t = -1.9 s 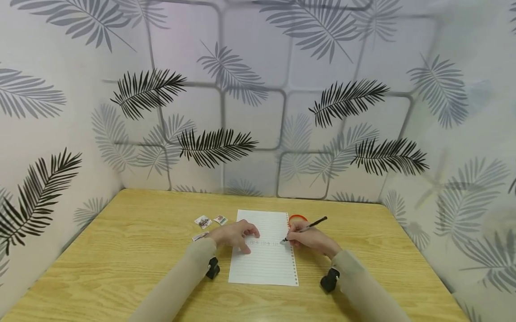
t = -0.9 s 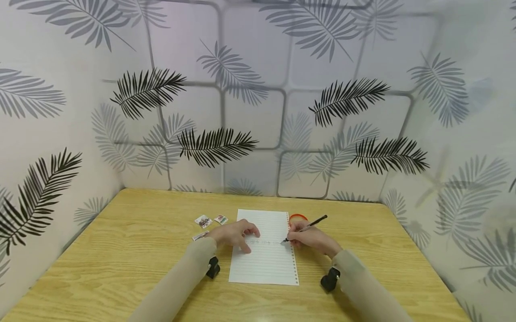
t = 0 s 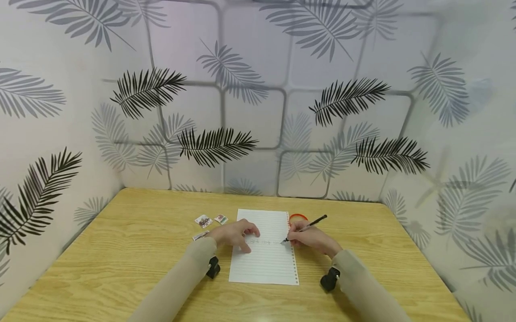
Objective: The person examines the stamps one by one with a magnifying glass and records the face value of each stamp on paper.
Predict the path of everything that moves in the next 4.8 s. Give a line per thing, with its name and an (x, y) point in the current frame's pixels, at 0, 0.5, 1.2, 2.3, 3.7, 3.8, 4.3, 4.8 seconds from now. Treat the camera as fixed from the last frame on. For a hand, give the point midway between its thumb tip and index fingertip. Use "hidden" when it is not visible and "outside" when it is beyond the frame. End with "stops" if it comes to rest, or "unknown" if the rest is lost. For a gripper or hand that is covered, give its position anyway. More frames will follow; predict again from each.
black pen: (306, 228) (305, 227) (305, 226) (305, 235) (323, 239) (324, 239) (330, 239) (330, 239)
right hand: (289, 232) (289, 233) (291, 231) (289, 222) (313, 219) (314, 220) (318, 223) (317, 225)

